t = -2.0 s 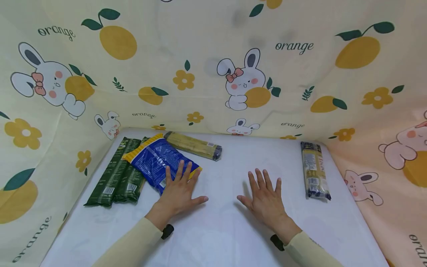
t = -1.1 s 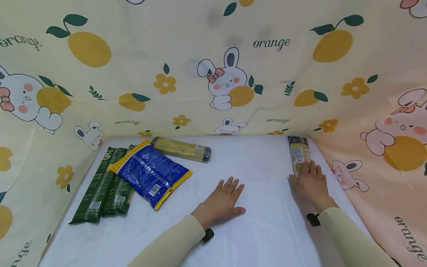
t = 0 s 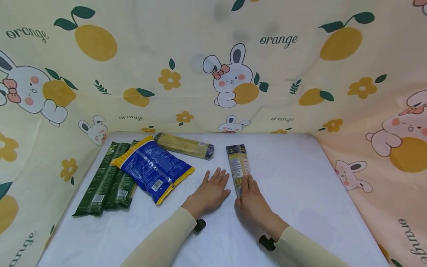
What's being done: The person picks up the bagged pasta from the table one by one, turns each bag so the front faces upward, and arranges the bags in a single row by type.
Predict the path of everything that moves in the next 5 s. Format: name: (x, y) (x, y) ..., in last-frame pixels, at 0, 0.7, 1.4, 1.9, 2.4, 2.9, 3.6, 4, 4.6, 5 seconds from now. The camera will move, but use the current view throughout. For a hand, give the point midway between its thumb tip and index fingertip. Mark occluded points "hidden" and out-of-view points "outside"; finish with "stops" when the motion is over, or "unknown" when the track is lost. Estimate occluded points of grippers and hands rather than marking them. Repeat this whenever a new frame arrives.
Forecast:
clear spaghetti bag with dark ends and gold lettering: (240, 173) (230, 179) (232, 180) (233, 181) (235, 171) (234, 162) (239, 159) (244, 156) (242, 158) (239, 158)
left hand: (233, 182) (235, 176) (233, 153) (235, 151) (240, 138) (241, 131) (248, 131) (251, 128) (251, 129) (244, 128)
right hand: (246, 187) (238, 191) (247, 204) (246, 206) (247, 202) (244, 196) (247, 193) (250, 190) (247, 192) (243, 191)

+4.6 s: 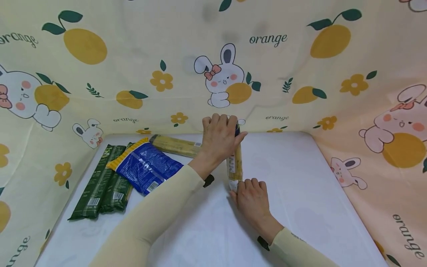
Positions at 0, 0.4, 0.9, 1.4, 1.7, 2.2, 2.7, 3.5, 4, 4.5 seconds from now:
clear spaghetti bag with dark ends and gold lettering: (235, 158) (231, 157) (229, 162) (225, 162) (224, 161) (232, 171) (236, 177) (235, 178) (242, 173) (272, 169)
left hand: (243, 128) (237, 128) (234, 127) (224, 128) (222, 128) (226, 137) (231, 145) (234, 175) (213, 153) (198, 146)
right hand: (241, 192) (238, 191) (242, 192) (238, 190) (234, 190) (244, 202) (248, 207) (236, 185) (243, 179) (273, 174)

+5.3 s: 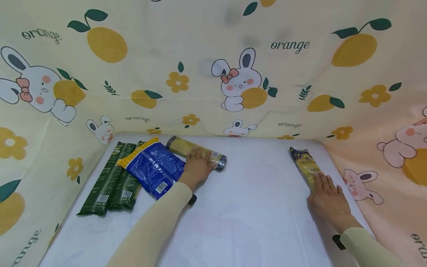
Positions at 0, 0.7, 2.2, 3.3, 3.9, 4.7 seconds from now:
La Sicilia spaghetti bag with navy label: (196, 153) (216, 170) (224, 187) (228, 183) (232, 175) (245, 166)
left hand: (217, 157) (235, 179) (220, 154) (226, 146) (234, 136) (250, 135)
right hand: (319, 183) (312, 177) (244, 212) (244, 213) (245, 208) (252, 197)

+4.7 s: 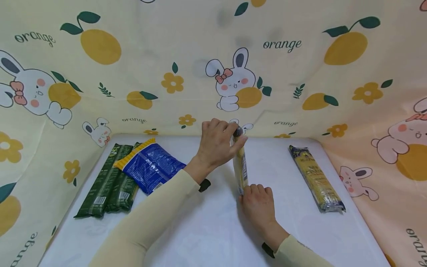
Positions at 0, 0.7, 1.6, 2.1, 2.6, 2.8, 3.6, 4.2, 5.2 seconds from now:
La Sicilia spaghetti bag with navy label: (240, 165) (231, 167) (229, 178) (231, 180) (235, 186) (236, 186) (236, 182) (240, 180) (280, 179)
left hand: (245, 135) (228, 133) (221, 138) (223, 140) (227, 145) (231, 158) (239, 176) (231, 172) (165, 154)
right hand: (248, 196) (245, 196) (243, 208) (245, 207) (248, 208) (249, 207) (238, 191) (242, 187) (280, 185)

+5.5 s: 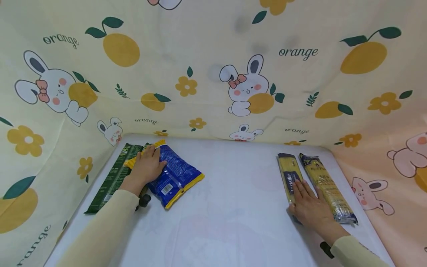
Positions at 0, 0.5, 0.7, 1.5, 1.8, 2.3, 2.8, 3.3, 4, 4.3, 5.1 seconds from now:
blue and yellow orecchiette bag: (165, 174) (165, 174) (165, 173) (173, 177) (185, 178) (224, 188) (225, 191) (225, 191) (228, 190) (228, 190) (232, 187)
left hand: (166, 154) (167, 154) (169, 154) (180, 157) (193, 159) (235, 169) (233, 173) (234, 173) (243, 160) (243, 160) (237, 145)
right hand: (295, 194) (298, 194) (298, 194) (298, 193) (296, 193) (262, 192) (245, 198) (246, 203) (260, 215) (258, 216) (260, 210)

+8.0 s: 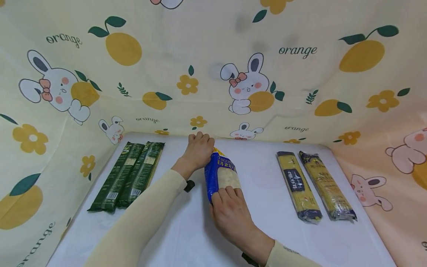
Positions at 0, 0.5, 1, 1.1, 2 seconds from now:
blue and yellow orecchiette bag: (222, 182) (221, 183) (216, 186) (215, 187) (210, 188)
left hand: (215, 147) (210, 149) (203, 152) (201, 153) (199, 161)
right hand: (218, 204) (216, 208) (241, 203) (242, 205) (235, 202)

